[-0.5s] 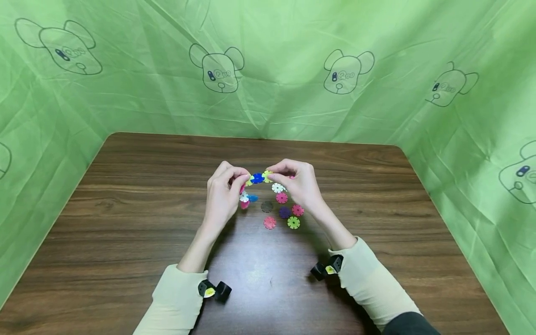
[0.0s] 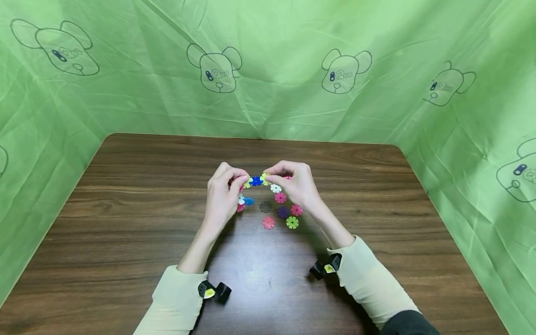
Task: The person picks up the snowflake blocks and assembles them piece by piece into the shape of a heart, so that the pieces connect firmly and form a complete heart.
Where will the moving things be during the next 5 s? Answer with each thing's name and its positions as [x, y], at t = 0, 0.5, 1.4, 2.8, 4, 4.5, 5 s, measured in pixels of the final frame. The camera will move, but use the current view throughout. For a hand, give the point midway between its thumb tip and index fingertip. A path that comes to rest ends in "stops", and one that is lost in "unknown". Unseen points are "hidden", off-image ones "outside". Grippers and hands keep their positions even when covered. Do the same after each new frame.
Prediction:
multicolored snowflake block chain: [246, 191] [246, 190] [247, 191] [243, 198] [243, 200] stops
yellow-green snowflake block: [265, 180] [266, 176] [267, 178] [250, 173] [250, 175] [252, 176] [254, 178]
pink snowflake block: hidden hidden hidden [282, 177] [283, 172] [278, 167] [266, 166]
right hand: [263, 176] [264, 173] [264, 175] [262, 165] [279, 173] [276, 165] [265, 164]

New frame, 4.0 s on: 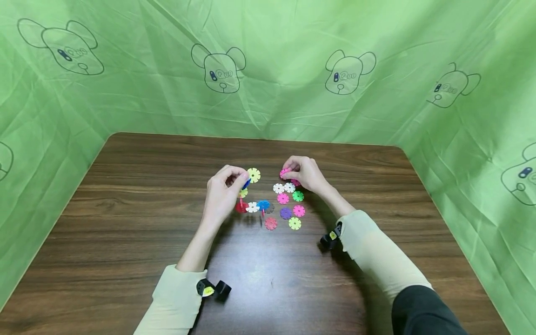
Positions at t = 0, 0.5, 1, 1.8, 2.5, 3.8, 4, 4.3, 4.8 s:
pink snowflake block: [286, 173] [281, 167] [270, 166] [263, 168] [261, 169] stops
right hand: [282, 174] [279, 165] [268, 165] [260, 167] [255, 167] [283, 166] [288, 171] [292, 178] [295, 178]

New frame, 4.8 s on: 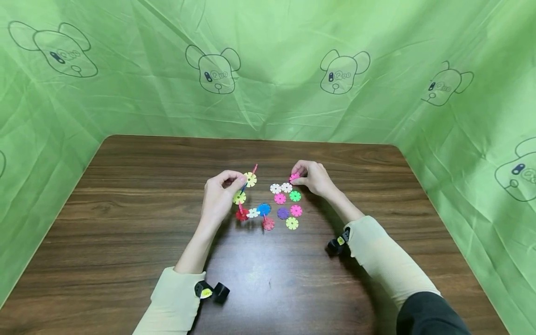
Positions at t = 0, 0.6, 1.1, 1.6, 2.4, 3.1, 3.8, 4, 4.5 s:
pink snowflake block: [255, 170] [259, 172] [263, 175] stops
pink snowflake block: [295, 178] [285, 168] [275, 167] [271, 170] [267, 169] [273, 166] [276, 167] [275, 166] [270, 171]
right hand: [291, 178] [282, 164] [274, 164] [269, 168] [266, 166] [272, 161] [272, 161] [272, 161] [268, 168]

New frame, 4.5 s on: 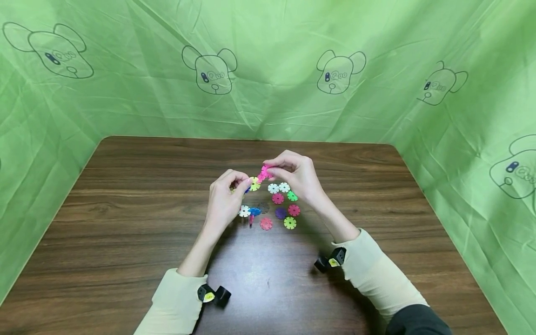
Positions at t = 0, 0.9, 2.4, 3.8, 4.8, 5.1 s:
white snowflake block: [284, 187] [284, 187] [287, 185] [284, 158] [280, 168] [280, 169]
right hand: [265, 168] [272, 159] [283, 185] [281, 158] [275, 167] [276, 168]

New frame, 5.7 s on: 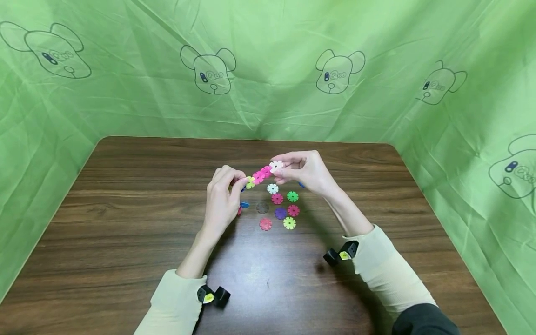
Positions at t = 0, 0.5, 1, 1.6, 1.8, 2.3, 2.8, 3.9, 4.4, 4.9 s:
multicolored snowflake block chain: [243, 193] [241, 192] [240, 191] [241, 192] [242, 192] [243, 192] [245, 193] [243, 190] [242, 187] [241, 174]
yellow-green snowflake block: [250, 182] [248, 180] [246, 178] [248, 180] [250, 180] [250, 180] [252, 181] [249, 181] [248, 179] [244, 169]
pink snowflake block: [258, 177] [255, 174] [254, 172] [255, 172] [256, 173] [257, 172] [260, 175] [258, 176] [257, 174] [252, 165]
pink snowflake block: [265, 172] [263, 168] [260, 165] [262, 166] [264, 167] [264, 167] [267, 168] [268, 171] [266, 170] [261, 160]
white snowflake block: [276, 167] [272, 162] [269, 160] [271, 160] [273, 161] [273, 159] [277, 163] [278, 167] [276, 166] [272, 155]
green snowflake block: [292, 196] [292, 196] [292, 196] [294, 196] [294, 191] [298, 167] [294, 156] [286, 162] [286, 161] [285, 151]
left hand: [245, 179] [242, 179] [239, 178] [242, 178] [243, 178] [244, 179] [246, 179] [244, 178] [243, 178] [238, 166]
right hand: [272, 166] [274, 163] [286, 191] [291, 199] [292, 192] [298, 165] [296, 154] [289, 161] [287, 157] [278, 172]

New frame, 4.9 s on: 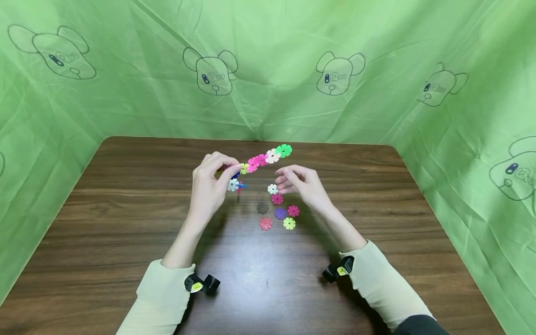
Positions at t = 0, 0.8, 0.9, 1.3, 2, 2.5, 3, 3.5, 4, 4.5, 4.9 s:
multicolored snowflake block chain: [241, 174] [255, 172] [256, 171] [258, 166] [258, 158] [258, 156] [257, 154] [254, 157] [250, 165] [246, 176] [244, 175]
yellow-green snowflake block: [244, 168] [260, 168] [259, 169] [256, 171] [256, 176] [256, 174] [263, 169] [264, 166] [261, 173] [258, 181] [257, 180]
pink snowflake block: [252, 165] [268, 169] [268, 169] [263, 178] [257, 187] [258, 183] [268, 177] [271, 171] [269, 176] [266, 182] [265, 183]
pink snowflake block: [261, 160] [276, 167] [274, 168] [267, 178] [258, 197] [258, 192] [271, 183] [276, 172] [275, 177] hidden hidden
white snowflake block: [272, 155] [290, 167] [290, 170] [276, 188] [260, 207] [261, 201] [274, 190] [280, 176] hidden hidden hidden
green snowflake block: [284, 151] [304, 166] [303, 170] [285, 197] [261, 218] [261, 208] [276, 196] [285, 178] [281, 180] hidden hidden
left hand: [238, 166] [254, 166] [254, 167] [252, 171] [249, 175] [249, 173] [253, 161] [253, 164] [237, 164] [241, 158] [241, 162]
right hand: [278, 172] [256, 176] [258, 175] [267, 164] [279, 152] [281, 142] [278, 131] [265, 138] [253, 148] [244, 155] [244, 159]

